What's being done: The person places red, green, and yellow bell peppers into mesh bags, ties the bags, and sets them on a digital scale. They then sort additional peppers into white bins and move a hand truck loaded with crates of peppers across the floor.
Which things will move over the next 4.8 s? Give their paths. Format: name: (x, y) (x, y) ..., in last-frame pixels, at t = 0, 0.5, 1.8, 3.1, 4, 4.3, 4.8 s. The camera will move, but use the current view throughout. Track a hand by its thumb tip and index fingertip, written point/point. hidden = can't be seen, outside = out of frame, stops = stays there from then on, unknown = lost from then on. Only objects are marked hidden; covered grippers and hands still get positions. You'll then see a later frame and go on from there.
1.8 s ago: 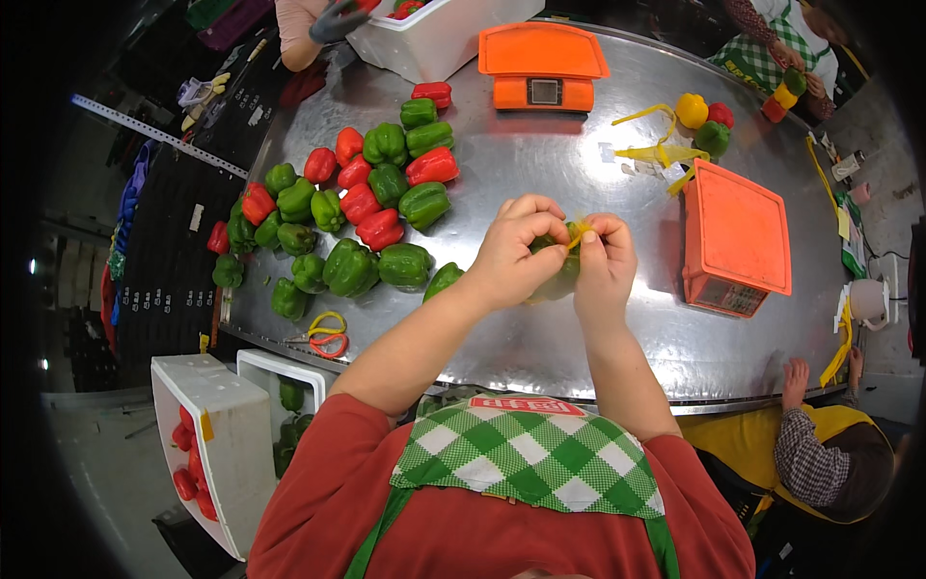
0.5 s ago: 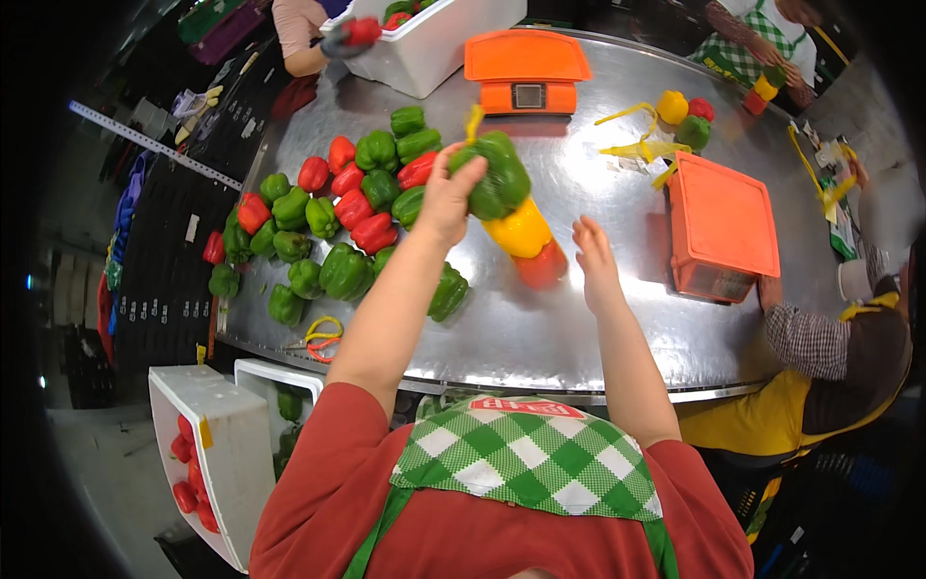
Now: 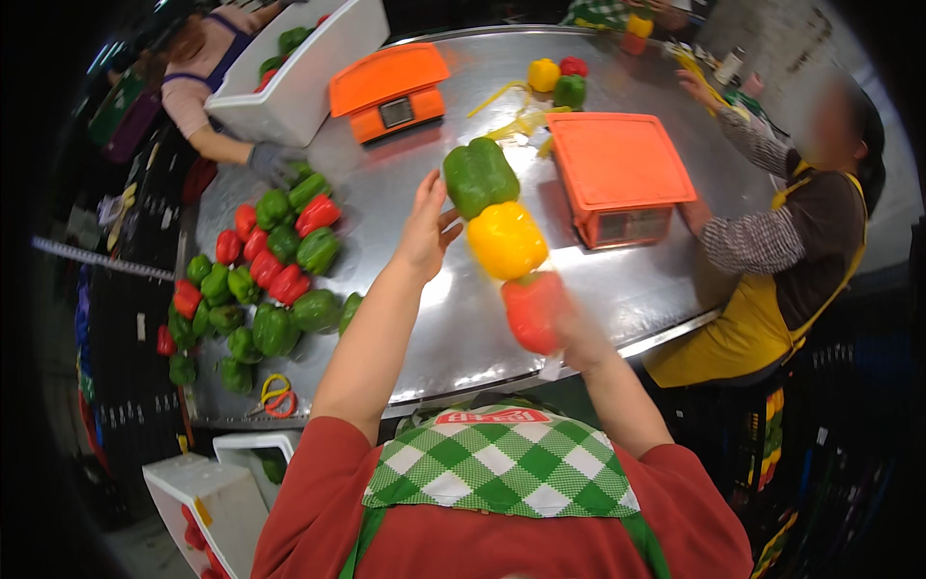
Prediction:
mesh bag of green, yellow and red peppers: (506, 242) (703, 185) (622, 142) stops
red and yellow scissors: (271, 400) (271, 400) (271, 400) (271, 400) (271, 400) (278, 385) (287, 458)
large green bell pepper: (275, 329) (275, 329) (275, 329) (265, 294) (267, 246) stops
green bell pepper: (317, 310) (317, 310) (317, 310) (298, 274) (294, 252) stops
green bell pepper: (236, 373) (236, 373) (230, 371) (206, 320) stops
left hand: (438, 184)/(443, 177) (369, 289)/(374, 285) (273, 364)/(228, 367) (278, 379)/(256, 373) outside (317, 521)/(307, 516) (283, 463)/(285, 441)
right hand: (559, 315)/(536, 275) (709, 214)/(700, 207) (370, 341)/(338, 323) (294, 307)/(267, 295) (285, 440)/(272, 433) (302, 379)/(289, 368) (301, 461)/(275, 440)

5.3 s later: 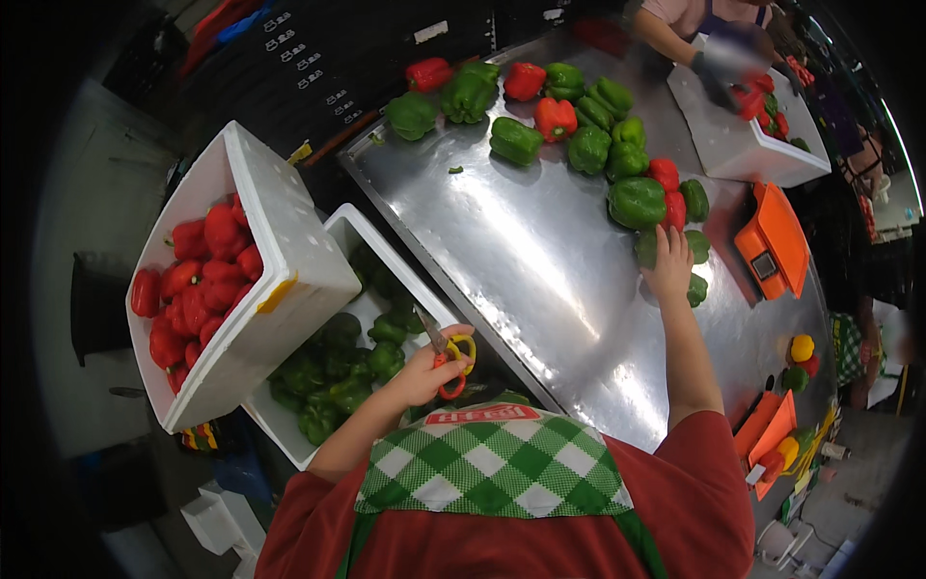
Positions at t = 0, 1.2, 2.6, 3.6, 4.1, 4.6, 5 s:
red and yellow scissors: (447, 352) (365, 380) (373, 401) (370, 386) (355, 395) (353, 418) (354, 411)
green bell pepper: (654, 249) (392, 345) hidden hidden hidden hidden hidden
green bell pepper: (692, 289) (692, 289) (692, 289) (656, 260) (384, 307) hidden hidden
green bell pepper: (515, 140) (515, 140) (521, 138) (368, 309) hidden hidden hidden
green bell pepper: (411, 114) (411, 114) (411, 114) (411, 114) (411, 114) (423, 111) (401, 339)
left hand: (462, 365)/(469, 334) (379, 394)/(372, 363) (384, 410)/(365, 384) (378, 398)/(361, 371) (369, 403)/(346, 379) (366, 420)/(336, 403) (366, 416)/(339, 394)
right hand: (648, 265)/(661, 225) (552, 227)/(572, 188) (524, 159)/(534, 117) (641, 270)/(664, 245) (428, 237)/(437, 194) (426, 119)/(431, 87) (416, 344)/(386, 308)

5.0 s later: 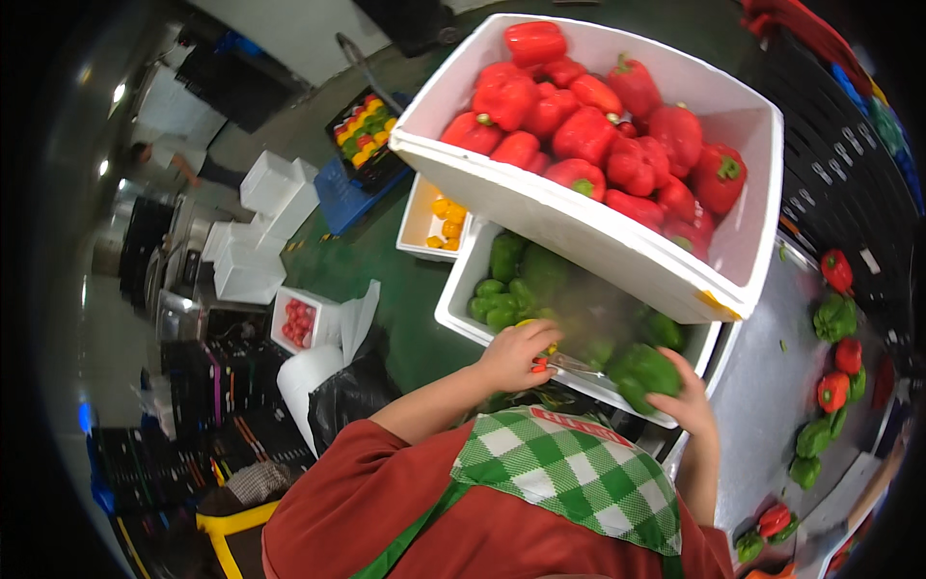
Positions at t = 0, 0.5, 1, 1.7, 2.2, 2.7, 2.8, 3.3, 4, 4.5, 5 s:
red and yellow scissors: (551, 359) (537, 357) (548, 352) (592, 372) (766, 266) (863, 99) (827, 52) hidden (820, 52) (820, 52) hidden
green bell pepper: (644, 376) (629, 362) hidden hidden hidden hidden hidden hidden hidden hidden hidden
green bell pepper: (835, 316) (837, 308) (780, 360) (669, 338) hidden hidden hidden hidden hidden hidden hidden
green bell pepper: (812, 437) (812, 437) (812, 437) (808, 435) (776, 429) (777, 435) (776, 434) (718, 384) hidden hidden hidden
long green bell pepper: (836, 421) (836, 421) (836, 421) (836, 421) (836, 421) (836, 421) (836, 421) (836, 421) (832, 412) (801, 390) (668, 386)
orange-red bell pepper: (833, 391) (833, 391) (833, 391) (833, 391) (833, 391) (833, 391) (833, 391) (833, 391) (833, 391) (804, 356) (637, 369)
left hand: (547, 369)/(557, 333) (540, 367)/(550, 333) (548, 363)/(559, 330) (602, 388)/(624, 356) (773, 284)/(757, 258) unknown
right hand: (652, 399)/(665, 348) (817, 302)/(846, 319) (788, 376)/(799, 351) (818, 424)/(830, 451) (775, 423)/(790, 425) (770, 423)/(788, 424) (767, 426)/(786, 430) (693, 401)/(734, 366) (819, 408)/(841, 404) (786, 395)/(819, 386) (694, 408)/(720, 369)

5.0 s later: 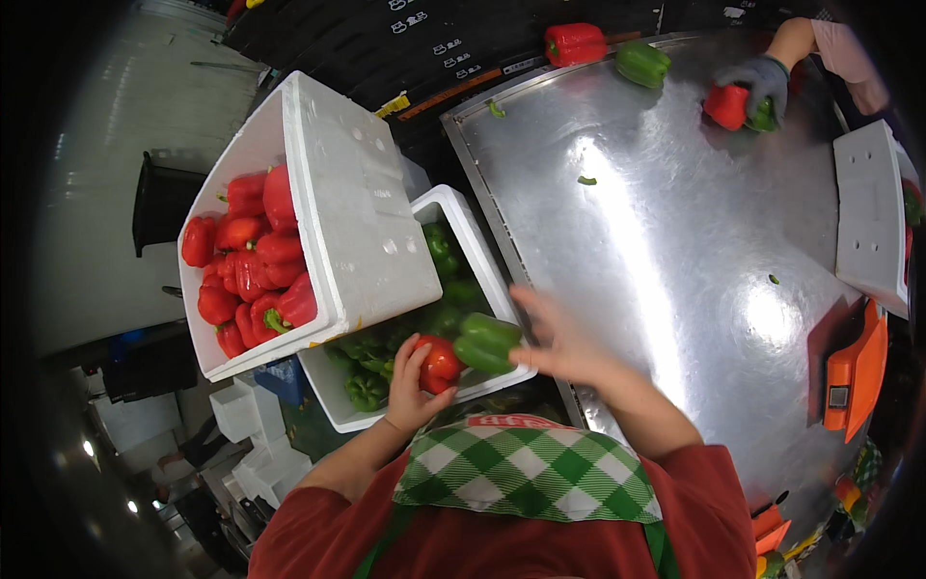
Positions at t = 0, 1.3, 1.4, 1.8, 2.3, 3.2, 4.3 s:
red bell pepper: (574, 43) (461, 360) (461, 361) (449, 368) (393, 346) stops
green bell pepper: (642, 64) (652, 60) (653, 58) (470, 339) (480, 336) stops
left hand: (455, 389)/(431, 343) (465, 384)/(441, 332) (473, 385)/(450, 333) (464, 387)/(431, 345) (416, 369)/(377, 345) (415, 365)/(378, 332) (408, 520)/(400, 514)
right hand: (519, 346)/(524, 282) (641, 72)/(660, 39) (642, 71)/(664, 41) (483, 342)/(464, 281) (548, 115)/(550, 101) (785, 270)/(794, 270) (346, 509)/(326, 498)

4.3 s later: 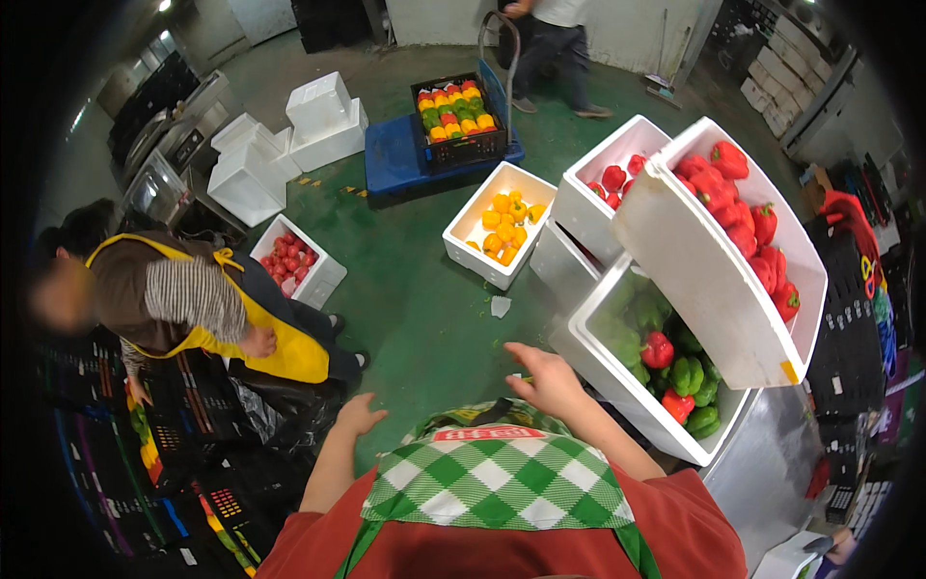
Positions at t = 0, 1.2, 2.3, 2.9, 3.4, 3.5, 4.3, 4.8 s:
left hand: (387, 414)/(374, 395) (332, 291)/(332, 295) (339, 182)/(337, 194) (383, 162)/(377, 169) (447, 90)/(439, 92) (465, 93)/(457, 97) (533, 146)/(528, 158) (570, 147)/(568, 159)
right hand: (513, 382)/(512, 347) (489, 219)/(495, 217) (544, 67)/(547, 70) (524, 60)/(530, 61) (502, 54)/(508, 53) (500, 58)/(506, 58) (506, 67)/(500, 68) (517, 55)/(512, 55)

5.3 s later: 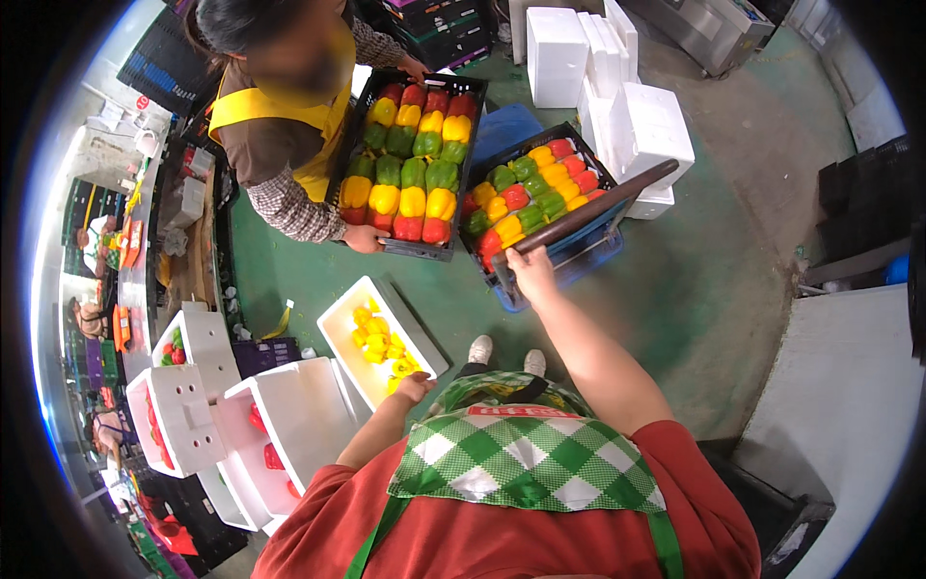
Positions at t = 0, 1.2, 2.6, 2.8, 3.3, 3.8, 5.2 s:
blue hand truck with pepper crates: (535, 200) (597, 175) (547, 135) (549, 133) (558, 131) (551, 144) (532, 155)
left hand: (432, 381)/(427, 376) (571, 195)/(551, 195) (584, 225)/(574, 240) (584, 231)/(578, 242) (558, 221)/(555, 232) (551, 248)/(545, 259) (591, 279)/(591, 305)
right hand: (508, 254)/(518, 246) (701, 352)/(699, 353) (639, 119)/(635, 120) (662, 124)/(660, 126) (702, 141)/(700, 142) (716, 148)/(716, 150) (671, 92)/(670, 96)

